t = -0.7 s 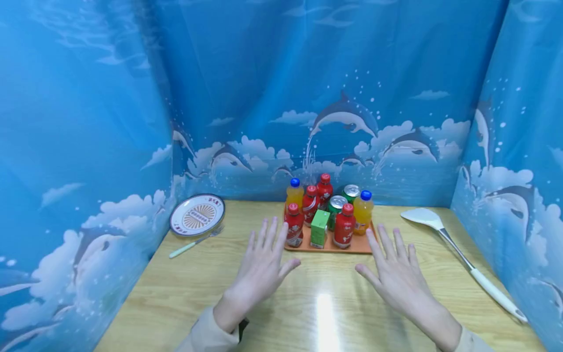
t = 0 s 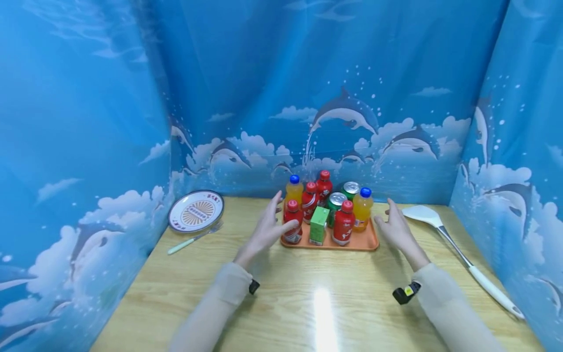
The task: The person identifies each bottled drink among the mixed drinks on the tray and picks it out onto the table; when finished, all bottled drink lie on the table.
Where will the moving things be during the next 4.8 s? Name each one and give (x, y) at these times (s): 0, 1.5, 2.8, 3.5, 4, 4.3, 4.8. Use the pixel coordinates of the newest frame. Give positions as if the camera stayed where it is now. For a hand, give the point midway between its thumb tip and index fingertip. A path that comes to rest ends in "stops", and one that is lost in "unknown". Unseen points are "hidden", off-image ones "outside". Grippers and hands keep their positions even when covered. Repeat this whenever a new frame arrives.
red drink bottle: (293, 223) (294, 222) (277, 201) (257, 188) (248, 182) (244, 183) (241, 187)
left hand: (288, 205) (295, 216) (274, 196) (253, 183) (243, 176) (241, 177) (238, 181)
right hand: (382, 206) (374, 228) stops

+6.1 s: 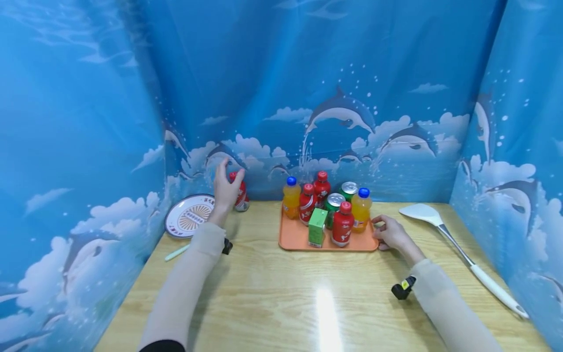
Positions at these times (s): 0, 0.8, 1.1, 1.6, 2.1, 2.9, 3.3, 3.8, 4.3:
orange drink bottle with blue cap: (291, 198) (291, 198) (291, 198) (291, 198) (291, 197) (289, 185) (286, 181) (273, 182) (263, 186)
left hand: (236, 163) (288, 184) (293, 189) (291, 189) (290, 188) (286, 176) (282, 171) (269, 171) (258, 176)

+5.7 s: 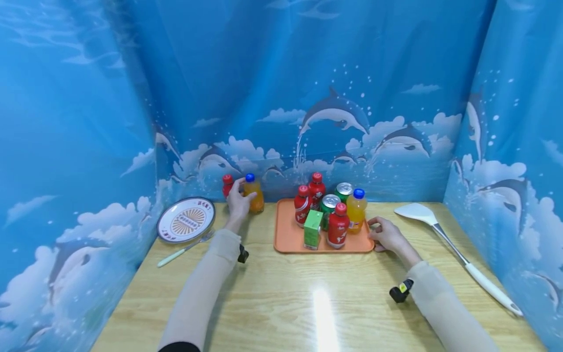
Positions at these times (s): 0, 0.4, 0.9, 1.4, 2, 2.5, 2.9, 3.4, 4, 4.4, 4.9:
red drink bottle: (303, 204) (303, 204) (303, 204) (303, 204) (303, 204) (303, 205) (303, 204) (301, 202) (298, 197) (295, 199) (280, 199)
left hand: (250, 185) (249, 184) (256, 173) (290, 185) (302, 199) (304, 200) (304, 200) (300, 196) (294, 191) (289, 192) (273, 191)

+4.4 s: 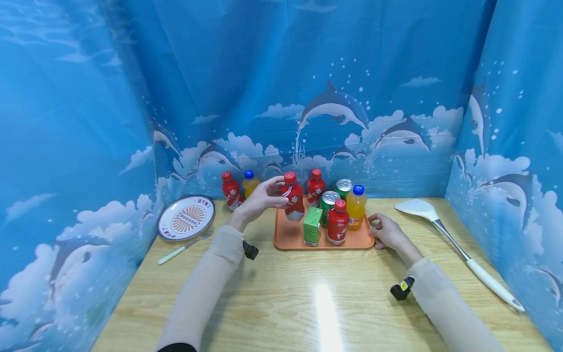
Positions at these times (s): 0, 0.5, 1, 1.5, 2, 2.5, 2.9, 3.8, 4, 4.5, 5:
red drink bottle: (293, 196) (277, 196) (250, 194) (229, 195) (220, 204) (220, 206) (220, 207) (217, 212) stops
left hand: (288, 189) (272, 188) (245, 187) (224, 191) (215, 196) (216, 198) (217, 199) (233, 163) (256, 166) (315, 192) (336, 215)

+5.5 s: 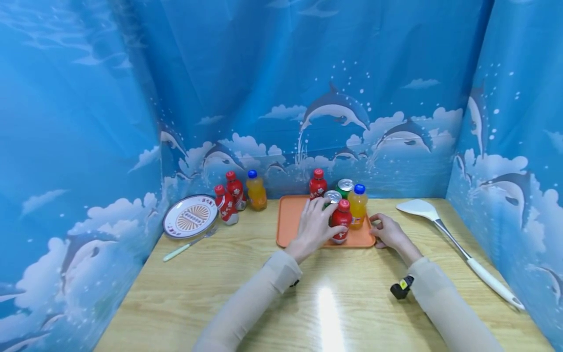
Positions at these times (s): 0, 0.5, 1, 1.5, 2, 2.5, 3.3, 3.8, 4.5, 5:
red drink bottle: (340, 222) (343, 220) (344, 212) (342, 207) (345, 206) (343, 206) (300, 186) (268, 189) (255, 201) (252, 203)
left hand: (341, 216) (345, 216) (346, 208) (344, 202) (343, 197) (338, 195) (295, 177) (263, 181) (251, 195) (248, 198)

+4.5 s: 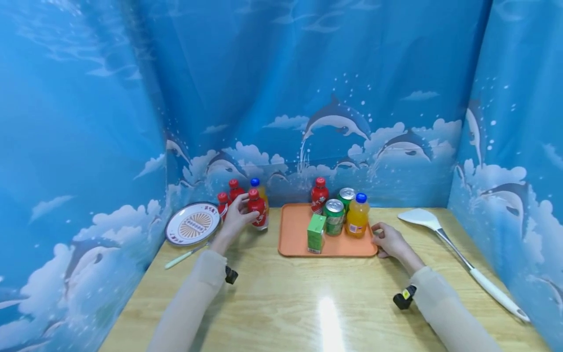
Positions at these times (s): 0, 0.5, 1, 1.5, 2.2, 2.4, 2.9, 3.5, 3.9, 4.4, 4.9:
red drink bottle: (319, 196) (319, 196) (319, 196) (319, 196) (319, 196) (319, 196) (319, 196) (320, 193) (320, 192) (315, 188) (314, 183)
left hand: (253, 203) (251, 206) (249, 206) (247, 199) (293, 180) (302, 182) (314, 189) (319, 193) (319, 192) (316, 187) (313, 180)

